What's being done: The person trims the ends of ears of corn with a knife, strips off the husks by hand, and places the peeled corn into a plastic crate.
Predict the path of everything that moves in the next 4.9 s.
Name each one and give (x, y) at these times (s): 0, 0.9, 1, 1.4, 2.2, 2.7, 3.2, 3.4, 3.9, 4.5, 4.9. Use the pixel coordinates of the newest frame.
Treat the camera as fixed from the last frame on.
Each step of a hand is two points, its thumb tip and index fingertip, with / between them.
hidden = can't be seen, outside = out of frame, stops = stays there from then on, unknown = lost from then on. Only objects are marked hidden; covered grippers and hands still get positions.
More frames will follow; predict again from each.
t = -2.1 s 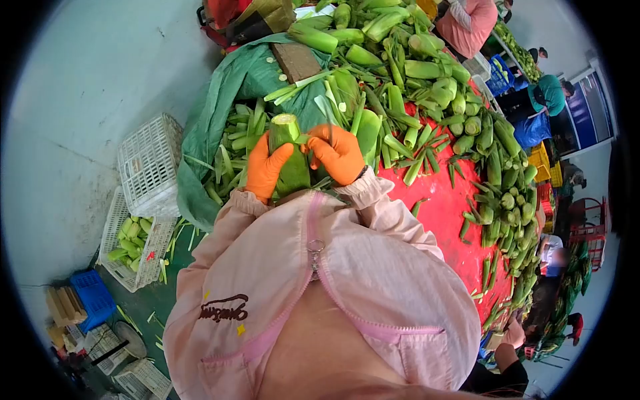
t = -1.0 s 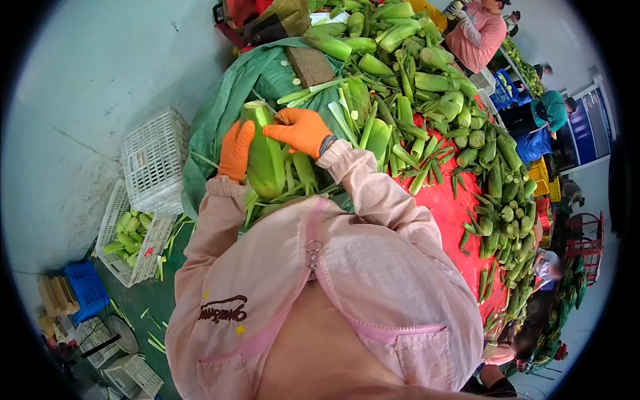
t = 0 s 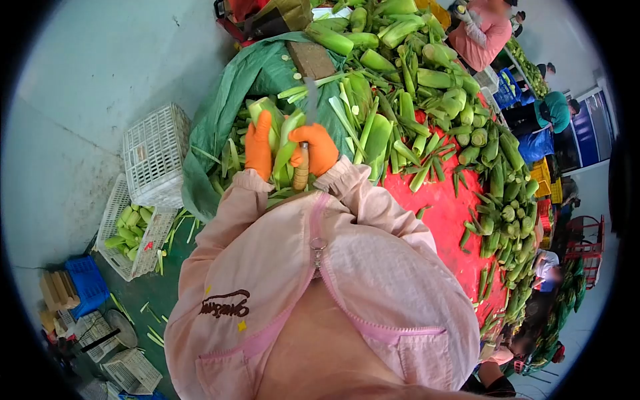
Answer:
knife with wooden handle: (307, 132) (286, 133) (274, 147) (288, 147) (377, 156) hidden hidden hidden (445, 255) (455, 227) (461, 207)
ear of corn: (268, 135) (245, 141) (246, 138) (259, 126) (298, 118) (413, 162) (425, 310) (398, 337) hidden hidden hidden
left hand: (266, 114)/(272, 114) (219, 114)/(237, 116) (223, 111)/(239, 113) (222, 102)/(249, 95) (295, 98)/(299, 86) (427, 151)/(424, 136) (433, 251)/(451, 243) (426, 244)/(438, 238) (426, 206)/(436, 195) (400, 171)/(399, 158) (405, 168)/(402, 154)
right hand: (294, 132)/(291, 139) (283, 139)/(284, 116) (268, 155)/(269, 134) (275, 158)/(272, 145) (375, 135)/(343, 137) (441, 198)/(443, 181) (437, 314)/(430, 314) (414, 337)/(401, 340) (442, 246)/(433, 236) (478, 165)/(472, 168) (469, 153)/(466, 163)

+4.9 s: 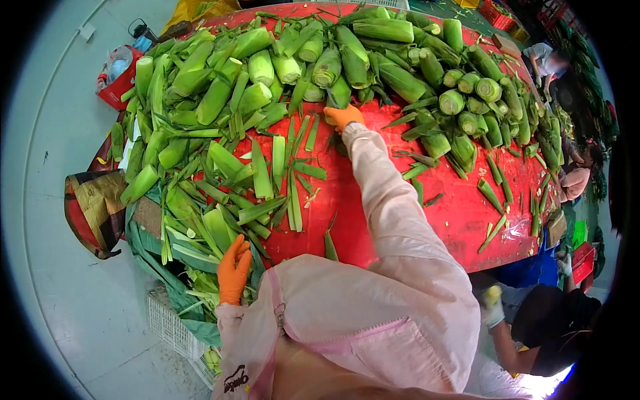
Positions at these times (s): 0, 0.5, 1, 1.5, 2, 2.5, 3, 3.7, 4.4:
knife with wooden handle: (309, 269) (281, 245) (217, 282) (173, 305) (153, 321) (158, 327) (146, 308) (169, 303) (153, 315)
ear of corn: (339, 93) (231, 234) (178, 306) (174, 325) (172, 332) (162, 319) (163, 329) (163, 321) (164, 327)
left hand: (248, 254)/(240, 237) (257, 251)/(227, 211) (199, 301)/(164, 284) (183, 314)/(159, 302) (146, 326)/(155, 307) (138, 321)/(146, 308) (148, 319)/(150, 310) (155, 315)/(148, 303) (139, 323)/(146, 309)
right hand: (327, 108)/(342, 112) (254, 215)/(254, 239) (182, 298)/(195, 300) (168, 311)/(175, 316) (159, 330)/(161, 330) (158, 333)/(170, 335) (151, 317)/(158, 311) (164, 306)/(165, 306) (155, 330)/(155, 312)

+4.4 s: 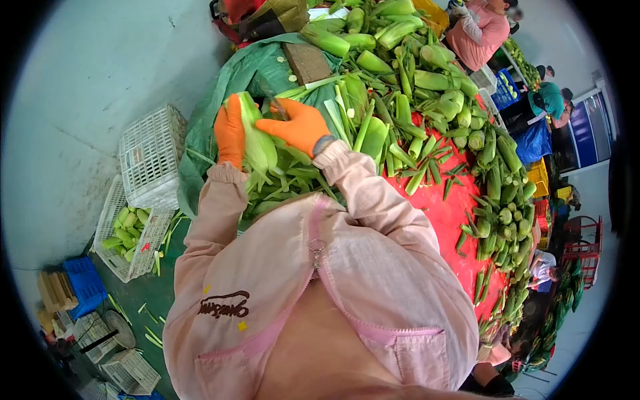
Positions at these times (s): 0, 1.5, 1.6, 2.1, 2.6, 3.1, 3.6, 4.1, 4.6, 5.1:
knife with wooden handle: (281, 112) hidden (290, 115) (294, 119) (301, 141) (335, 144) hidden hidden hidden (284, 155)
ear of corn: (255, 135) (225, 123) (240, 126) (270, 143) (264, 138) (221, 122) (220, 119) (264, 137) (273, 133) (220, 120)
left hand: (231, 97)/(247, 100) (197, 91)/(213, 94) (227, 92)/(237, 92) (271, 117)/(279, 108) (265, 108)/(269, 101) (185, 108)/(206, 102) (181, 98)/(209, 81) (231, 92)/(280, 83) (265, 98)/(282, 100) (186, 107)/(213, 100)
right hand: (264, 123)/(275, 113) (302, 123)/(312, 116) (279, 123)/(292, 106) (281, 126)/(280, 128) (291, 125)/(288, 128) (329, 131)/(326, 135) (287, 133)/(288, 121) (269, 146)/(266, 145) (277, 138)/(280, 141) (278, 173)/(290, 149)

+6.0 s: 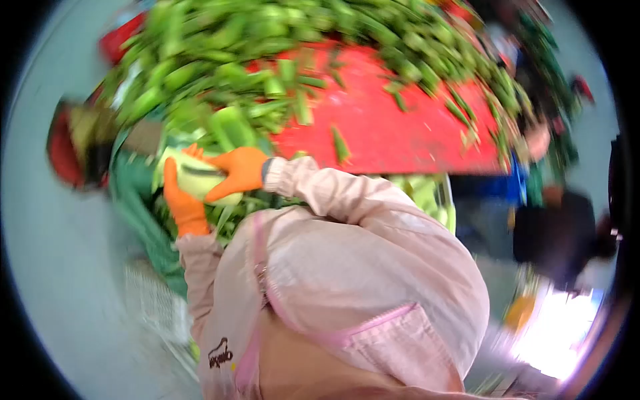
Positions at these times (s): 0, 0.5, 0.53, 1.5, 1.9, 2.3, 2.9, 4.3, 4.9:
knife with wooden handle: (212, 172) (268, 144) (272, 142) (358, 108) (269, 16) (259, 35) (295, 83) (157, 182) (140, 221)
ear of corn: (198, 178) (396, 193) (403, 201) hidden hidden hidden hidden hidden hidden
ear of corn: (264, 25) (264, 25) (264, 25) (264, 25) (264, 25) (264, 27) (271, 78) (151, 224) (151, 249)
left hand: (166, 160)/(187, 147) (327, 114)/(341, 131) (329, 118)/(340, 134) (226, 136)/(241, 136) (206, 162)/(219, 160) (214, 154)/(226, 155) (233, 107)/(231, 104) (139, 227)/(136, 211) (124, 255)/(129, 230)
right hand: (212, 201)/(209, 166) (394, 194)/(385, 199) (399, 202)/(392, 209) (341, 102)/(327, 107) (274, 22)/(274, 18) (266, 39)/(271, 29) (283, 95)/(280, 97) (148, 197)/(157, 204) (140, 236)/(145, 226)

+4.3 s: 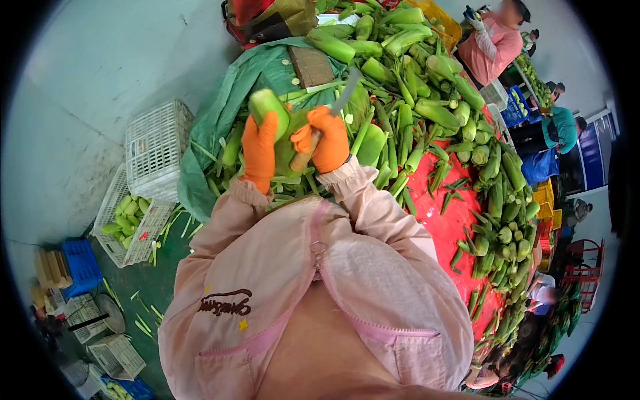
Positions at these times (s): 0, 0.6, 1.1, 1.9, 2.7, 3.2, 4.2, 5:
knife with wooden handle: (328, 118) (270, 112) (280, 116) (309, 129) (266, 149) (315, 238) (379, 339) (431, 254)
ear of corn: (273, 125) (246, 135) (252, 147) (241, 129) (235, 138) (244, 137) (404, 329) hidden
left hand: (268, 114)/(274, 102) (225, 109)/(248, 102) (243, 126)/(255, 121) (216, 108)/(241, 103) (197, 113)/(231, 104) (231, 117)/(245, 109) (403, 233)/(413, 224) (388, 191)/(396, 179)
right hand: (310, 116)/(305, 126) (258, 120)/(265, 118) (265, 125)/(268, 128) (302, 116)/(301, 118) (258, 150)/(265, 163) (267, 155)/(271, 137) (401, 355)/(396, 349) (435, 238)/(419, 229)

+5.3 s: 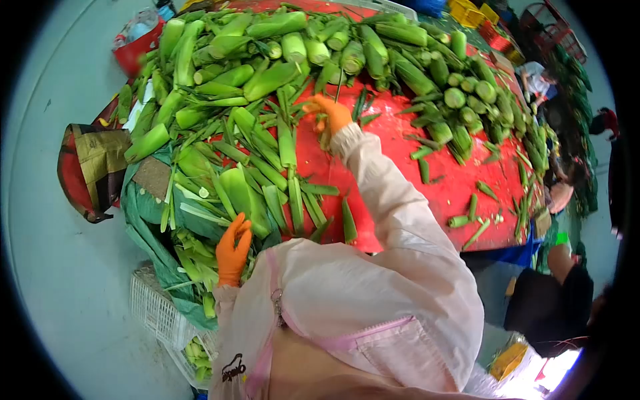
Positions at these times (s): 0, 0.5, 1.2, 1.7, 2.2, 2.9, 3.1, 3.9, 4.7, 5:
knife with wooden handle: (334, 105) (294, 65) (240, 138) (186, 238) (177, 275) hidden hidden (190, 249) (161, 279) (172, 282)
ear of corn: (272, 80) (261, 84) (206, 230) (186, 262) (179, 293) (167, 299) (166, 299) (158, 294) (180, 302) (167, 290)
left hand: (247, 233)/(241, 217) (236, 248)/(224, 234) (213, 227)/(174, 204) (198, 269)/(156, 254) (160, 299)/(149, 276) (165, 306)/(142, 289) (164, 306)/(141, 291) (132, 317)/(132, 289) (150, 307)/(152, 282) (160, 295)/(149, 281)
right hand: (315, 99)/(308, 103) (277, 64)/(286, 75) (201, 214)/(215, 213) (182, 253)/(191, 259) (171, 277)/(177, 285) (154, 299)/(165, 295) (154, 299)/(163, 296) (175, 237)/(179, 251) (163, 292)/(170, 293) (166, 289)/(174, 289)

